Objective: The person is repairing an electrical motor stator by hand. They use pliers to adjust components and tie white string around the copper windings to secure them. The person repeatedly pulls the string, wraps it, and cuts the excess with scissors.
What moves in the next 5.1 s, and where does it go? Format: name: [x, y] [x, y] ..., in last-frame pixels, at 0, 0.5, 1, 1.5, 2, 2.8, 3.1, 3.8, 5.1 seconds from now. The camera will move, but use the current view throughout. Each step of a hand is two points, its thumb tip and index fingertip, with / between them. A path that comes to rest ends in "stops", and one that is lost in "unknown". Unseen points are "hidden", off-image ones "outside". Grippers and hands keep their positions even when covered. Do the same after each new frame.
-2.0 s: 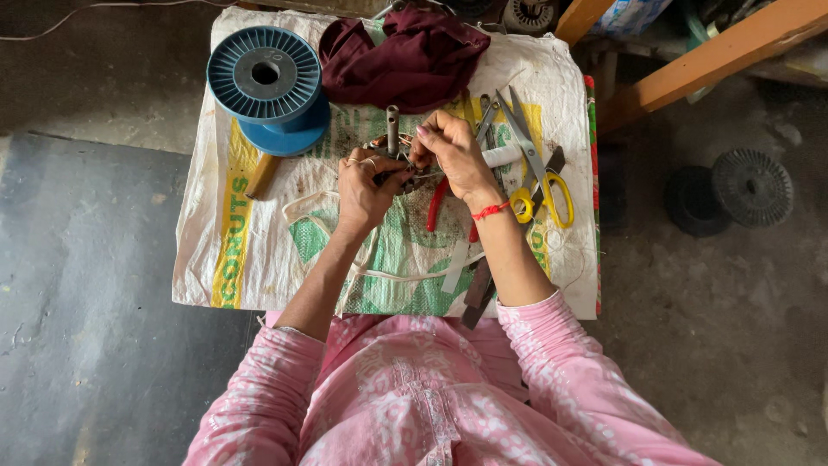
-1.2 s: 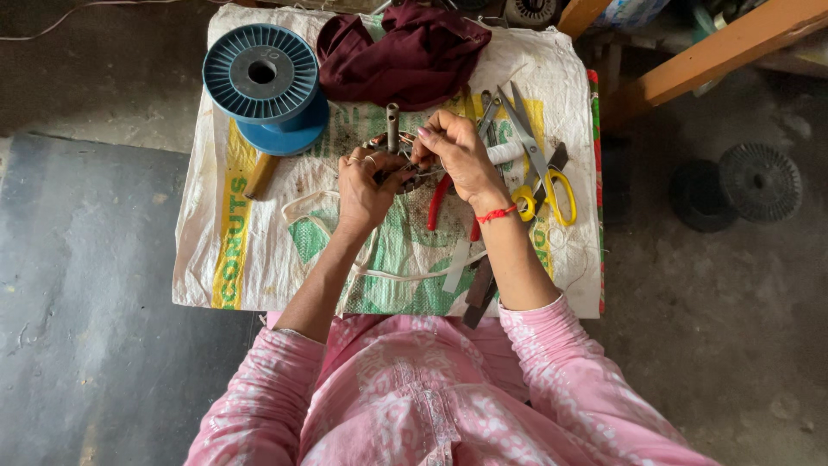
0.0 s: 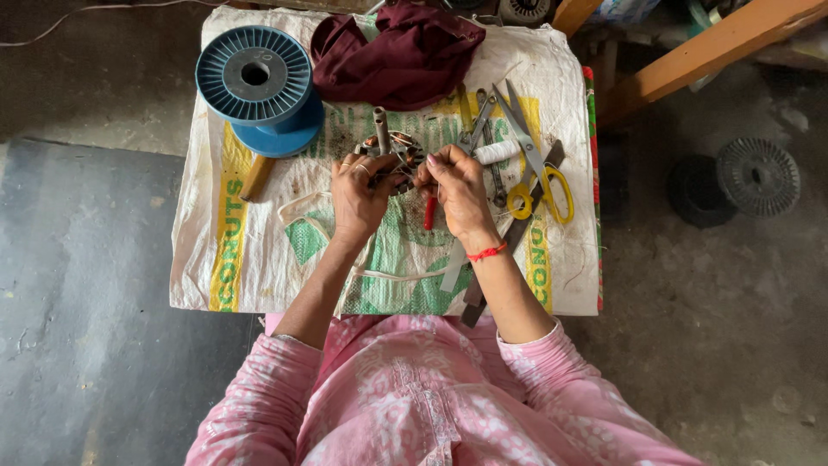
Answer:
length of white string: [415, 167] [421, 186] [419, 192] [419, 193] [418, 192] [407, 191] stops
left hand: [400, 176]/[394, 159] [392, 191]/[391, 170] [391, 200]/[390, 182] [392, 199]/[391, 179] [395, 201]/[401, 185] [396, 204]/[399, 189] stops
right hand: [432, 157]/[434, 168] [430, 173]/[433, 184] [427, 179]/[429, 188] [429, 180]/[431, 189] [432, 180]/[432, 190] [410, 183]/[422, 195] [410, 180]/[422, 192] [407, 185]/[424, 194] [409, 187]/[424, 194]

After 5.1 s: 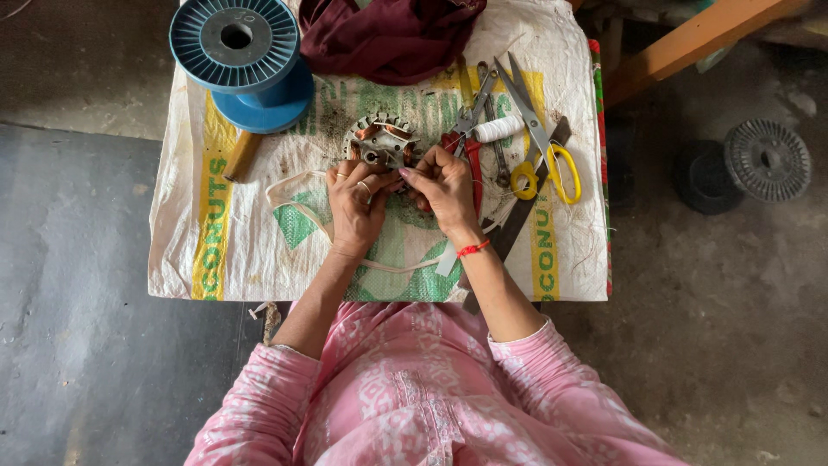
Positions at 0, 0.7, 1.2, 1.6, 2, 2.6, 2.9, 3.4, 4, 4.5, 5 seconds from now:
length of white string: [401, 176] [402, 176] [414, 175] [406, 186] [407, 189] [406, 179] [403, 187] [406, 192] [404, 193] [405, 195] [433, 189]
right hand: [405, 169]/[420, 176] [406, 168]/[420, 175] [423, 156]/[438, 168] [411, 176]/[425, 191] [412, 189]/[428, 202] [407, 149]/[425, 163] [407, 181]/[423, 195] [389, 222]/[402, 235] [381, 239]/[394, 243] [365, 251]/[385, 252] [462, 196]/[468, 198]

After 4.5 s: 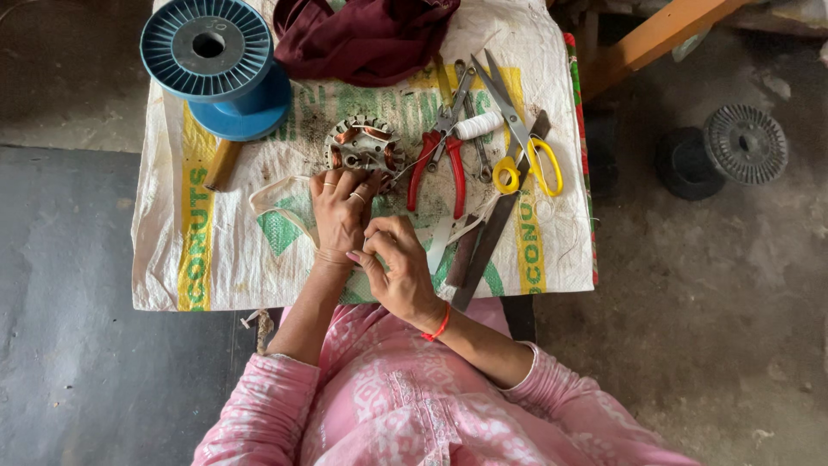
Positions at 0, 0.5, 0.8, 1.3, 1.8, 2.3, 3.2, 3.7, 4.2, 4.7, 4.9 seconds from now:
length of white string: [388, 194] [417, 187] [454, 193] [458, 197] [434, 169] [440, 164] [461, 161] [471, 162] [475, 163] [440, 147] [447, 131]
right hand: [350, 252]/[370, 252] [446, 193]/[452, 195] [515, 184]/[517, 169] [532, 207]/[548, 191] [480, 154]/[479, 155] [493, 157]/[499, 140] [559, 131]/[561, 136] [571, 171]/[567, 156] [580, 147]/[581, 145] [484, 116]/[483, 118] [503, 117]/[507, 114]

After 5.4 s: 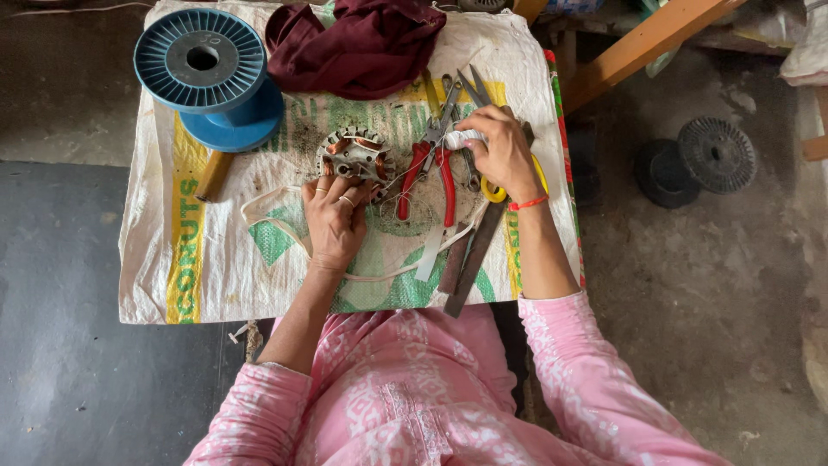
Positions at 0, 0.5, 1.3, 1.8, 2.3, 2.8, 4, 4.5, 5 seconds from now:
length of white string: [424, 162] [417, 170] [408, 192] [402, 194] [401, 193] [395, 197] [388, 192] [388, 191] [391, 186]
right hand: [471, 142]/[462, 127] [472, 136]/[467, 130] [415, 204]/[420, 210] [412, 207]/[417, 212] [409, 209]/[415, 213] [399, 206]/[407, 208] [385, 199]/[391, 207] [392, 204]/[391, 198] [388, 205]/[387, 201]

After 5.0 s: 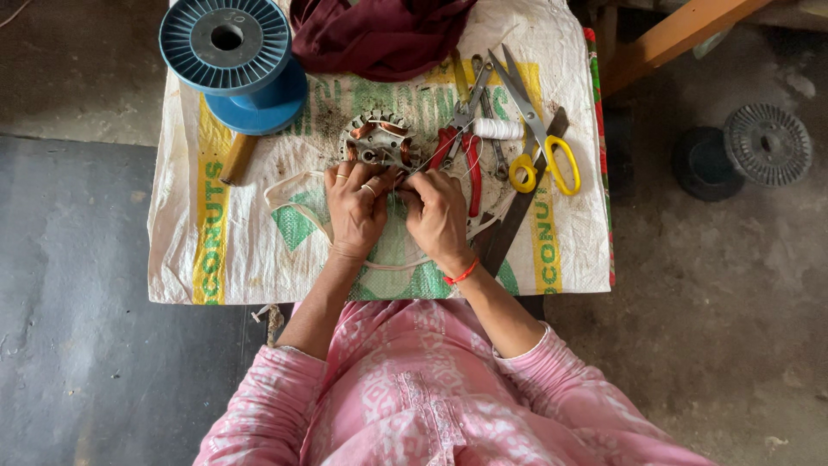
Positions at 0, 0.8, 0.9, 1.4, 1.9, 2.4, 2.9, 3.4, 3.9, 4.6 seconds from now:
length of white string: [413, 173] [413, 173] [412, 173] [409, 174] [408, 175] [407, 182] [397, 180] [392, 181] [396, 192] [409, 185]
right hand: [409, 192]/[408, 188] [407, 188]/[413, 185] [405, 186]/[411, 184] [407, 195]/[409, 182] [412, 190]/[410, 183] [420, 156]/[412, 152] [408, 173]/[396, 159] [398, 157]/[379, 140] [394, 154]/[395, 149] [427, 155]/[419, 149]

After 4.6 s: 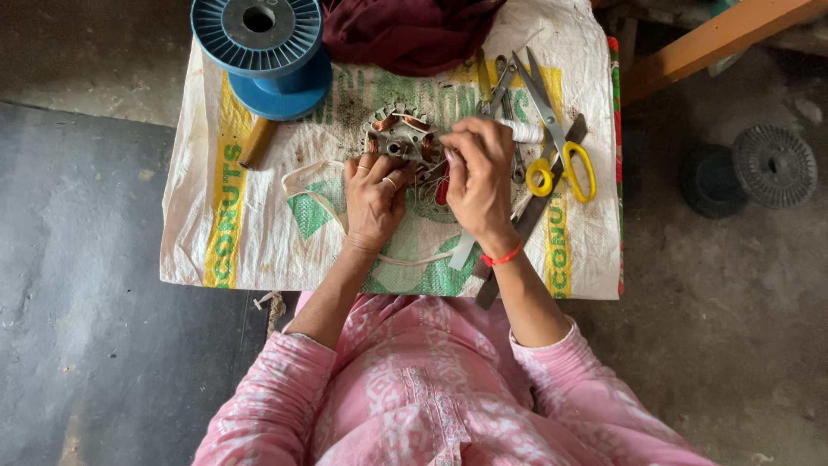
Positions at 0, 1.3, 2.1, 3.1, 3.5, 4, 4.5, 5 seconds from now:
length of white string: [428, 183] [425, 172] [416, 185] [423, 187] [423, 180] [452, 144] [538, 185] [437, 173]
right hand: [449, 154]/[442, 147] [420, 192]/[430, 194] [429, 184]/[415, 154] [418, 147]/[425, 144] [420, 129]/[434, 126] [524, 97]/[529, 107] [766, 121]/[777, 125] [453, 159]/[460, 162]

